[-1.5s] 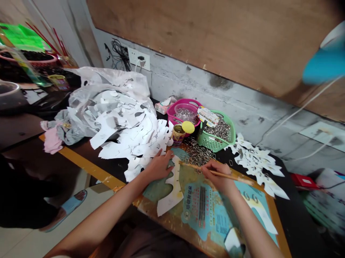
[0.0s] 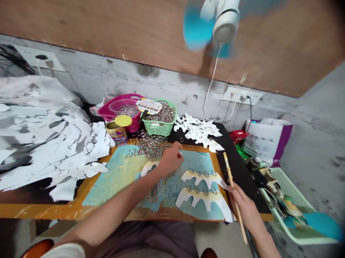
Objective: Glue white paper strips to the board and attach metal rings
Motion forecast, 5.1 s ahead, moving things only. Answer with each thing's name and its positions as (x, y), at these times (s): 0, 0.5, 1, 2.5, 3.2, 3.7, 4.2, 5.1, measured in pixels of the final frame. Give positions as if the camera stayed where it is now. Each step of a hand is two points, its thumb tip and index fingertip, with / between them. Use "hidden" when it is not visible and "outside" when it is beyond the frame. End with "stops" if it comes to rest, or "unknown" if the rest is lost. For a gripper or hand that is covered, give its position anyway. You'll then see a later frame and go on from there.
wooden glue brush: (235, 197) (247, 201) (246, 200) (223, 174) (225, 174) (222, 175) (221, 176) (224, 178)
white scalloped paper strip: (151, 166) (183, 158) (188, 156) stops
left hand: (179, 157)/(182, 150) (208, 155)/(206, 151) (194, 148)/(194, 145) (182, 141)/(181, 137) (185, 144)/(186, 140) (189, 146)/(188, 142) (191, 152)/(190, 149) (181, 168)/(184, 169)
right hand: (235, 198)/(226, 188) (237, 194)/(239, 189) (237, 192)/(239, 188) (212, 167)/(209, 165) (213, 167)/(210, 166) (211, 168)/(206, 166) stops

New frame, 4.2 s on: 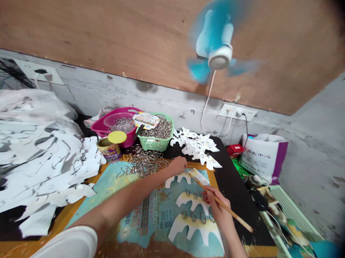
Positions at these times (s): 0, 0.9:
left hand: (188, 170)/(187, 166) (177, 189)/(180, 190)

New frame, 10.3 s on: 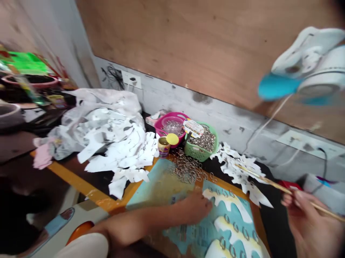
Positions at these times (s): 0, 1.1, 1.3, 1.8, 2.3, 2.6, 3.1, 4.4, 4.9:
wooden glue brush: (288, 191) (191, 135) (197, 147) (212, 175) (197, 196) (185, 209) (172, 238) (173, 240) (177, 245)
white scalloped paper strip: hidden (114, 140) (106, 157) (160, 204) stops
left hand: (205, 210)/(209, 207) (110, 138)/(119, 139) (108, 151)/(119, 152) (161, 172)/(163, 169) (158, 192)/(162, 181) (159, 200)/(163, 175) (157, 213)/(163, 175) (154, 220)/(159, 187) (154, 221)/(158, 187)
right hand: (282, 183)/(283, 183) (183, 132)/(186, 139) (193, 141)/(196, 147) (215, 170)/(215, 175) (185, 188)/(183, 188) (176, 196)/(172, 195) (167, 216)/(161, 210) (170, 238)/(167, 221) (179, 249)/(170, 244)

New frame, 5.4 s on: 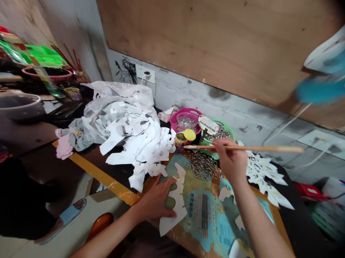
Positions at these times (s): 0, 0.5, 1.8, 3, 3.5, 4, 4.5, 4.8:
wooden glue brush: (243, 148) (198, 133) (218, 191) (217, 137) (220, 194) (219, 191) (219, 197) (221, 203)
right hand: (217, 143)/(213, 149) (188, 130)/(189, 136) (206, 188)/(206, 194) (210, 132)/(208, 138) (208, 193)/(207, 196) (208, 192)/(206, 195) (209, 197)/(208, 202) (212, 200)/(210, 205)

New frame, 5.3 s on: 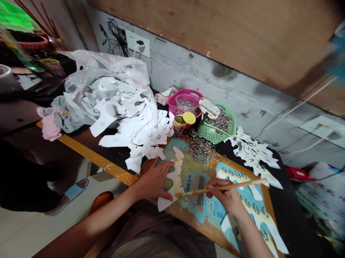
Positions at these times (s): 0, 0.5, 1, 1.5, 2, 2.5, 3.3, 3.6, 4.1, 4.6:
wooden glue brush: (221, 188) (235, 191) (232, 188) (222, 177) (219, 170) (217, 165) (223, 167) (222, 169) (215, 181) (219, 183)
left hand: (174, 199)/(177, 165) (173, 202)/(176, 165) (173, 202)/(176, 165) (174, 201)/(176, 165) (173, 202)/(176, 164) (173, 168)/(177, 157) (174, 161)/(179, 152) stops
right hand: (213, 184)/(210, 189) (214, 185)/(212, 192) (212, 182)/(209, 187) (207, 176)/(204, 179) (206, 166)/(203, 168) (203, 161)/(200, 163) (206, 161)/(204, 164) (205, 160)/(201, 161) (203, 172)/(197, 166) (206, 173)/(203, 172)

